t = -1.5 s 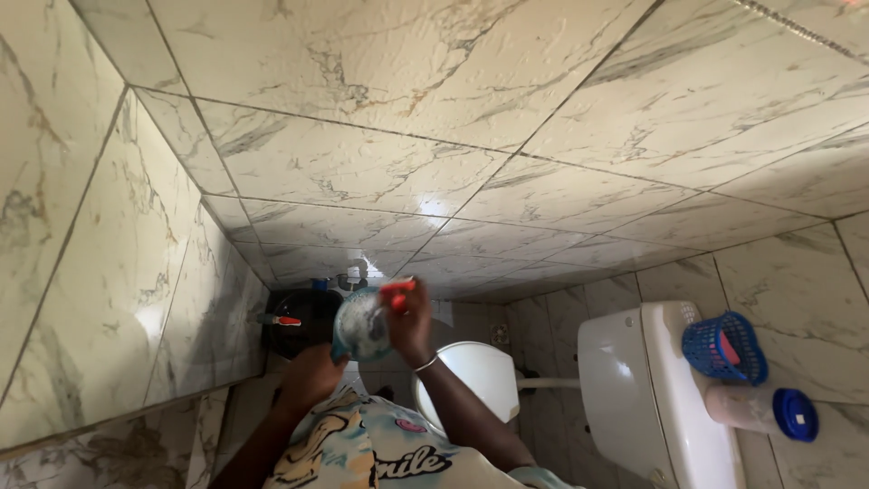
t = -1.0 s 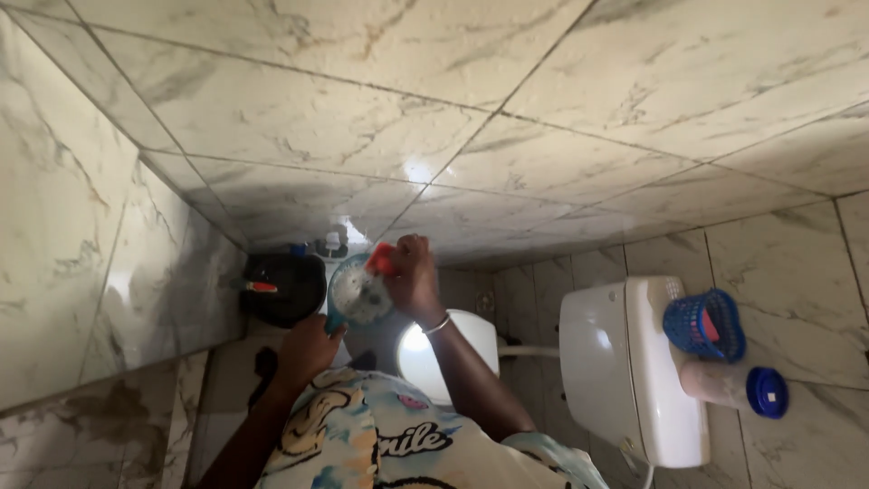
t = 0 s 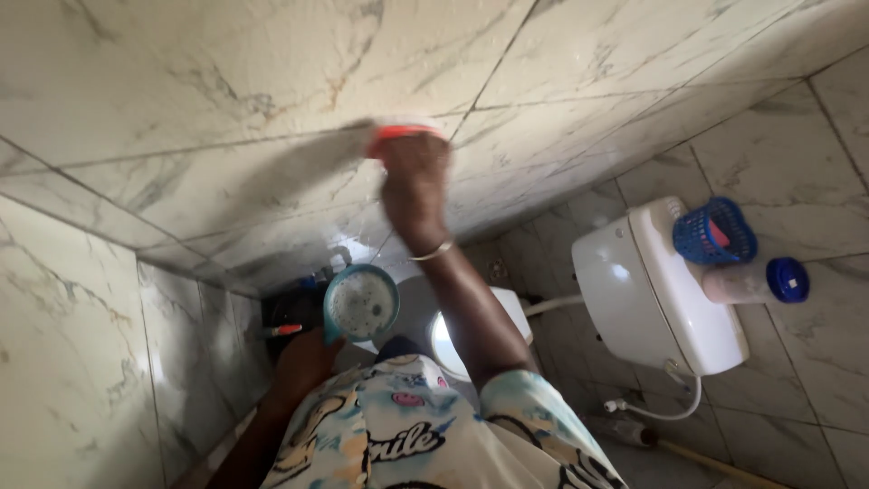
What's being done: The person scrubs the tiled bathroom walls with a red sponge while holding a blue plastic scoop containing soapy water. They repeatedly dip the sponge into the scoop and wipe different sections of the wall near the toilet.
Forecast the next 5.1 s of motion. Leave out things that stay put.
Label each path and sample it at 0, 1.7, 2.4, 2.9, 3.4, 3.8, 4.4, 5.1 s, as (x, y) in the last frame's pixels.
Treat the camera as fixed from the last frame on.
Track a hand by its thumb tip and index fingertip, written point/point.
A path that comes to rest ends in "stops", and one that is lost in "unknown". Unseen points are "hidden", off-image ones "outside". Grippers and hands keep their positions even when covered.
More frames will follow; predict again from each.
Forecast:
red scrub brush: (403, 137) (378, 153) (383, 139) (341, 148) (217, 200) (384, 176) (171, 222) (416, 181)
blue plastic scoop: (361, 303) (332, 295) (318, 295) (312, 295) (317, 302) (320, 302) (307, 319) (302, 314)
left hand: (343, 343)/(335, 348) (320, 338)/(312, 350) (314, 338)/(310, 352) (308, 342)/(305, 349) (320, 358)/(310, 348) (319, 343)/(314, 353) (313, 352)/(309, 367) (303, 358)/(295, 371)
right hand: (394, 159)/(375, 155) (356, 162)/(343, 154) (355, 158)/(352, 144) (329, 162)/(319, 151) (221, 213)/(208, 212) (374, 182)/(366, 183) (160, 239)/(152, 234) (409, 188)/(399, 186)

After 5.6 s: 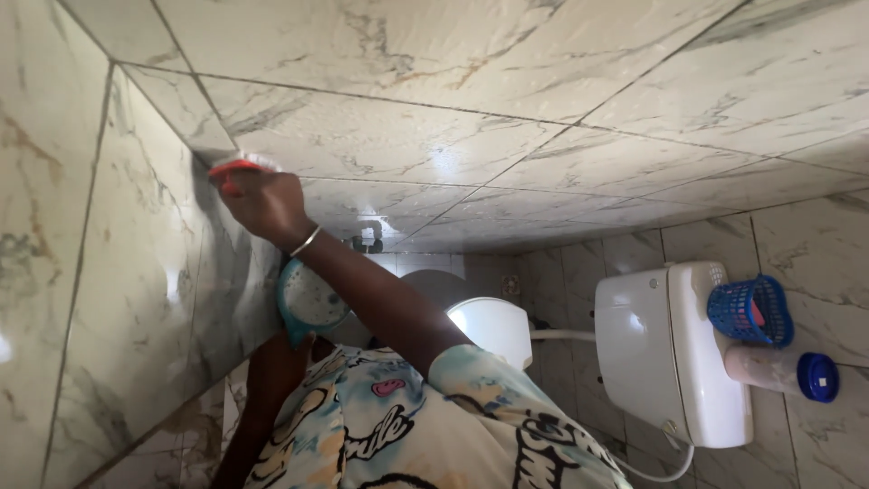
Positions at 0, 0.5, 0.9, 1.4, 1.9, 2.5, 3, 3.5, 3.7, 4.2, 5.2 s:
red scrub brush: (239, 170) (472, 188) (321, 177) (393, 183) (451, 183) (168, 108) (217, 162) (208, 163) (212, 146) (200, 146) (138, 50)
blue plastic scoop: (312, 295) (329, 286) (318, 292) (325, 294) (327, 293) (308, 295) (311, 297) (311, 298) (310, 299) (309, 299) (316, 299)
left hand: (311, 335)/(298, 354) (322, 331)/(310, 336) (313, 332)/(302, 337) (320, 336)/(308, 346) (321, 338)/(316, 349) (314, 340)/(308, 355) (311, 337)/(302, 336) (310, 341)/(312, 361) (311, 342)/(309, 362) (310, 347)/(304, 352) (315, 340)/(306, 354)
right hand: (234, 187)/(230, 180) (451, 188)/(453, 184) (306, 191)/(301, 184) (382, 192)/(376, 189) (432, 195)/(435, 189) (183, 160)/(166, 156) (223, 190)/(211, 179) (195, 176)/(198, 178) (204, 172)/(198, 172) (206, 181)/(198, 175) (136, 112)/(131, 80)

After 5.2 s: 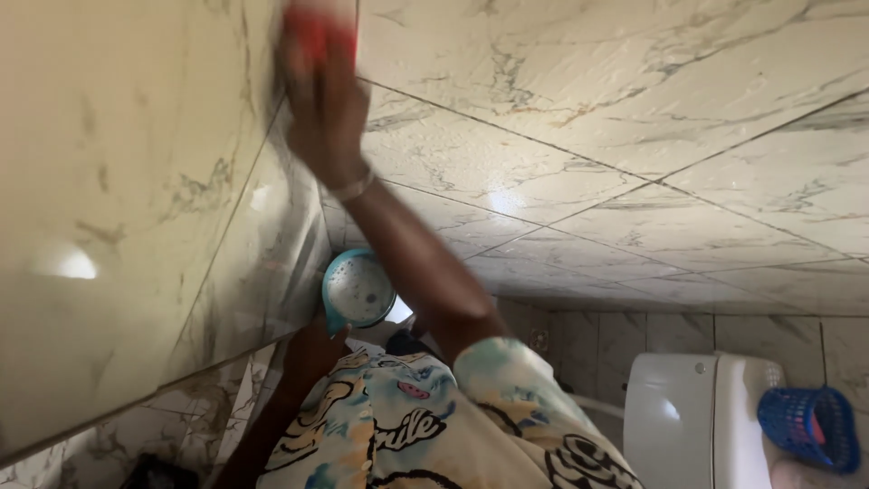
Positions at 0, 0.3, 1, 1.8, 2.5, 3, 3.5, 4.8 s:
red scrub brush: (319, 34) (316, 37) (307, 45) (364, 193) (405, 304) (388, 316) hidden (382, 296)
blue plastic scoop: (358, 288) (360, 288) (363, 281) (361, 298) (391, 305) (400, 306) (399, 308) (382, 294)
left hand: (347, 325)/(333, 337) (348, 329)/(336, 336) (351, 324)/(342, 336) (347, 340)/(338, 347) (373, 342)/(361, 345) (380, 341)/(361, 342) (378, 343)/(362, 345) (364, 330)/(352, 335)
right hand: (298, 79)/(304, 55) outside (288, 78)/(287, 69) (356, 210)/(351, 195) (404, 301)/(404, 312) (388, 329)/(386, 308) (382, 329)/(380, 302) (379, 308)/(376, 307)

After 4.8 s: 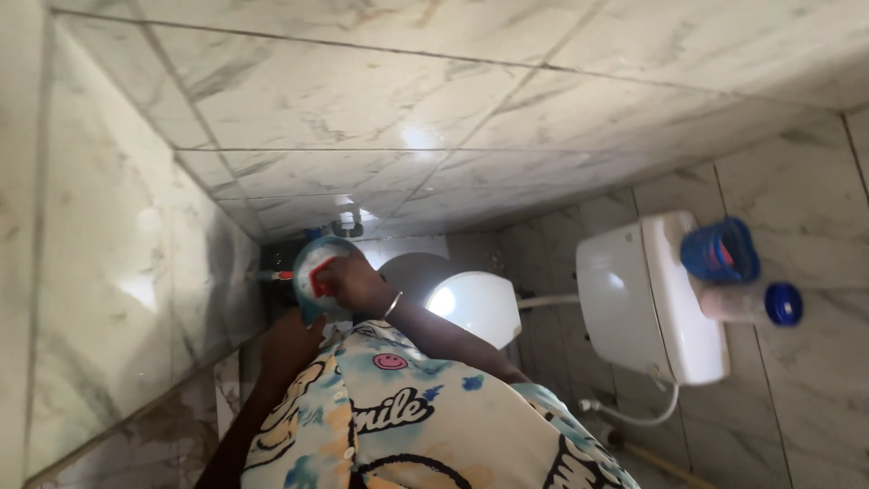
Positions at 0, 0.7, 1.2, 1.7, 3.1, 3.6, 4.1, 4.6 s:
red scrub brush: (323, 278) (470, 142) (517, 136) (532, 142) (582, 158) (604, 145) (646, 128) (631, 121)
blue plastic scoop: (327, 276) (365, 254) (377, 255) (392, 242) (433, 245) (444, 251) stops
left hand: (323, 317)/(314, 326) (351, 294)/(337, 295) (366, 292)/(351, 294) (381, 277)/(370, 273) (420, 278)/(401, 277) (430, 282)/(409, 283) stops
right hand: (325, 291)/(322, 292) (461, 151)/(456, 156) (512, 133)/(512, 129) (526, 143)/(527, 134) (567, 162)/(572, 162) (596, 143)/(596, 140) (630, 143)/(631, 136) (616, 136)/(615, 134)

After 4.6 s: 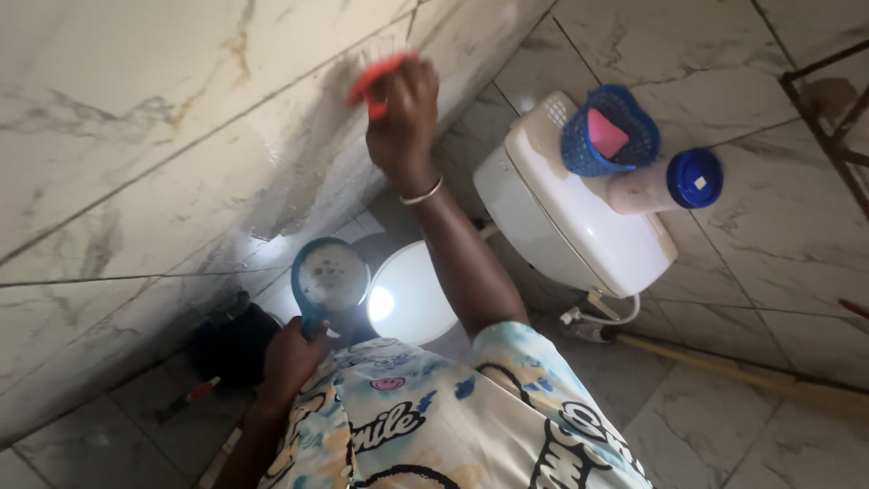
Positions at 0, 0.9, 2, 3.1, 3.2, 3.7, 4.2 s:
red scrub brush: (379, 77) (270, 130) (262, 197) (451, 104) (453, 99) (259, 211) (350, 138)
blue plastic scoop: (330, 277) (316, 270) (299, 304) (298, 303) (295, 301) (298, 303) (303, 292)
left hand: (327, 325)/(311, 332) (315, 318)/(306, 324) (301, 345)/(286, 346) (299, 354)/(287, 360) (298, 354)/(287, 359) (302, 344)/(291, 353) (304, 339)/(294, 350)
right hand: (377, 102)/(368, 105) (296, 147)/(298, 136) (287, 195)/(281, 191) (446, 109)/(436, 103) (443, 103)/(442, 101) (271, 216)/(267, 218) (343, 150)/(350, 145)

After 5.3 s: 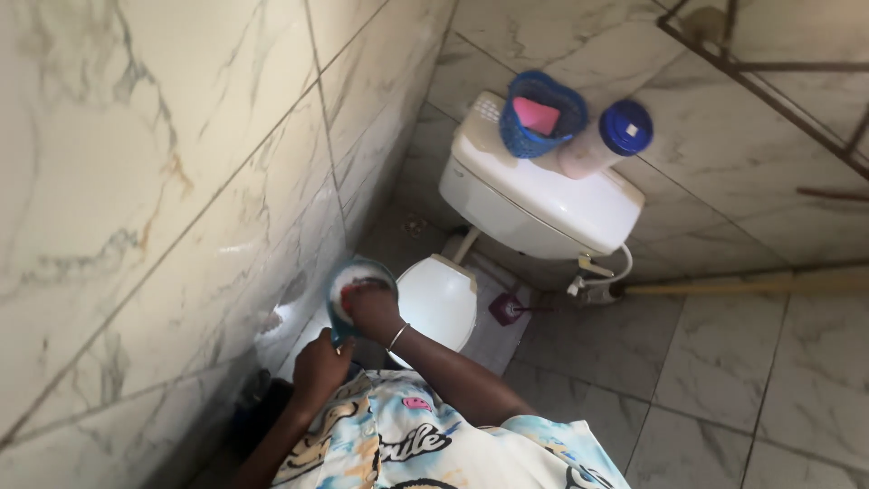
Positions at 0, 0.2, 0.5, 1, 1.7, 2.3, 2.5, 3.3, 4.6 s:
red scrub brush: (356, 289) (358, 280) (364, 264) (367, 225) outside outside (319, 105) (439, 19) (435, 27)
blue plastic scoop: (358, 295) (365, 294) (360, 294) (361, 247) (364, 243) (359, 253) (368, 252) (361, 256) (362, 262)
left hand: (351, 341)/(334, 344) (353, 339)/(337, 335) (358, 325)/(344, 321) (369, 286)/(353, 294) (362, 286)/(347, 293) (354, 291)/(340, 300) (363, 289)/(348, 297) (357, 300)/(344, 307) (356, 306)/(344, 316)
right hand: (348, 313)/(351, 305) (358, 320)/(362, 306) (363, 288)/(364, 283) (374, 239)/(380, 232) outside outside (344, 77)/(340, 77) (440, 36)/(427, 23) (435, 30)/(423, 26)

